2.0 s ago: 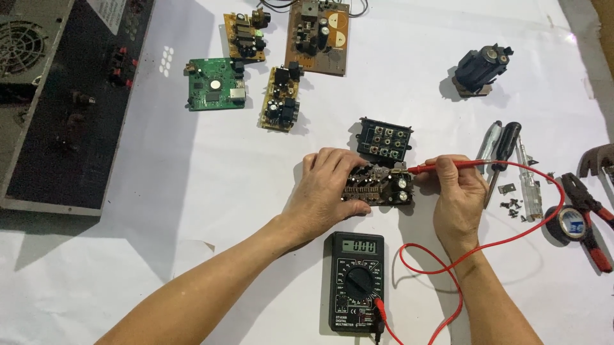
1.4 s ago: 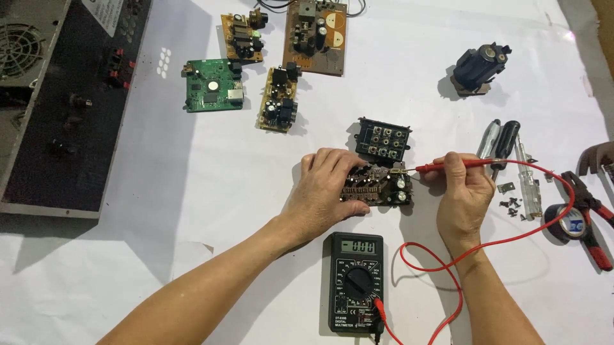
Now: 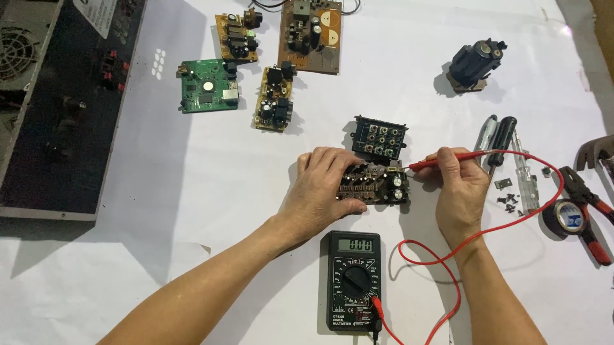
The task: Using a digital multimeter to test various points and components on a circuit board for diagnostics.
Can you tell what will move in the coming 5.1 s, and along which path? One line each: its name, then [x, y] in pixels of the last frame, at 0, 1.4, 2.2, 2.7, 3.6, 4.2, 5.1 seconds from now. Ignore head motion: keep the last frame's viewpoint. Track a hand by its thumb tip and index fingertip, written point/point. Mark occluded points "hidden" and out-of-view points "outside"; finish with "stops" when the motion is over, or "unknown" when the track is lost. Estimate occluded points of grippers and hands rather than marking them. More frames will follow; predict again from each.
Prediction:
right hand: [448, 146]/[428, 160] [443, 153]/[423, 162] [436, 154]/[418, 161] stops

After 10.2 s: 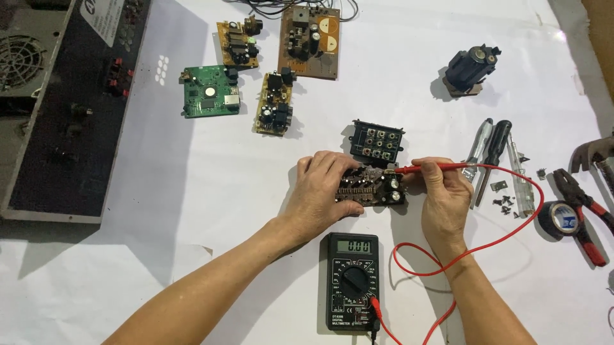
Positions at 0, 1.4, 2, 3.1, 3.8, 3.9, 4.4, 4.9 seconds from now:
red multimeter test probe: [431, 168] [433, 166] [433, 166] [443, 165] [441, 167] [439, 168] [441, 167] [445, 169]
right hand: [429, 159]/[413, 163] [432, 156]/[414, 164] [431, 156]/[414, 164] [447, 155]/[424, 165] [435, 157]/[419, 172] [435, 157]/[419, 172] [438, 157]/[419, 165] [447, 154]/[426, 166]

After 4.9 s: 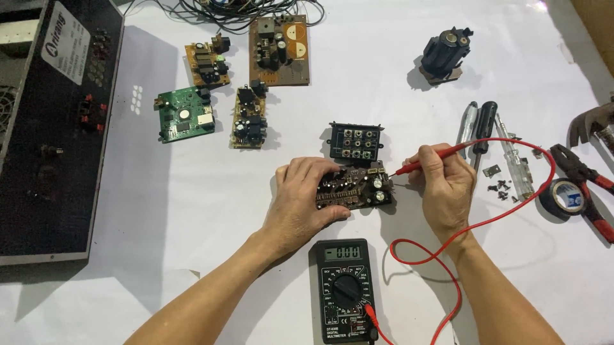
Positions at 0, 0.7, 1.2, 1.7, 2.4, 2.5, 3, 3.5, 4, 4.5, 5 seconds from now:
right hand: [427, 145]/[409, 159] [417, 150]/[400, 163] [421, 151]/[404, 160] [420, 149]/[403, 157] [416, 151]/[406, 162] [414, 151]/[403, 162] [413, 151]/[403, 162] [413, 151]/[403, 162] [419, 153]/[406, 163] stops

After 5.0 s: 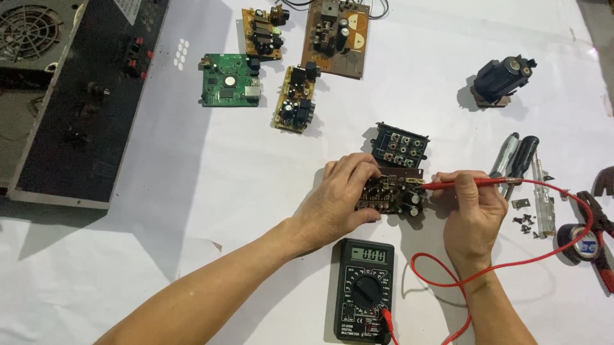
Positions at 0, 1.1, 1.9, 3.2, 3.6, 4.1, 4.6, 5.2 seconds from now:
right hand: [463, 173]/[448, 178] [464, 173]/[448, 177] [466, 171]/[451, 178] [456, 171]/[435, 179] [451, 172]/[433, 181] [455, 172]/[436, 181] [458, 170]/[436, 178] [468, 169]/[443, 176]

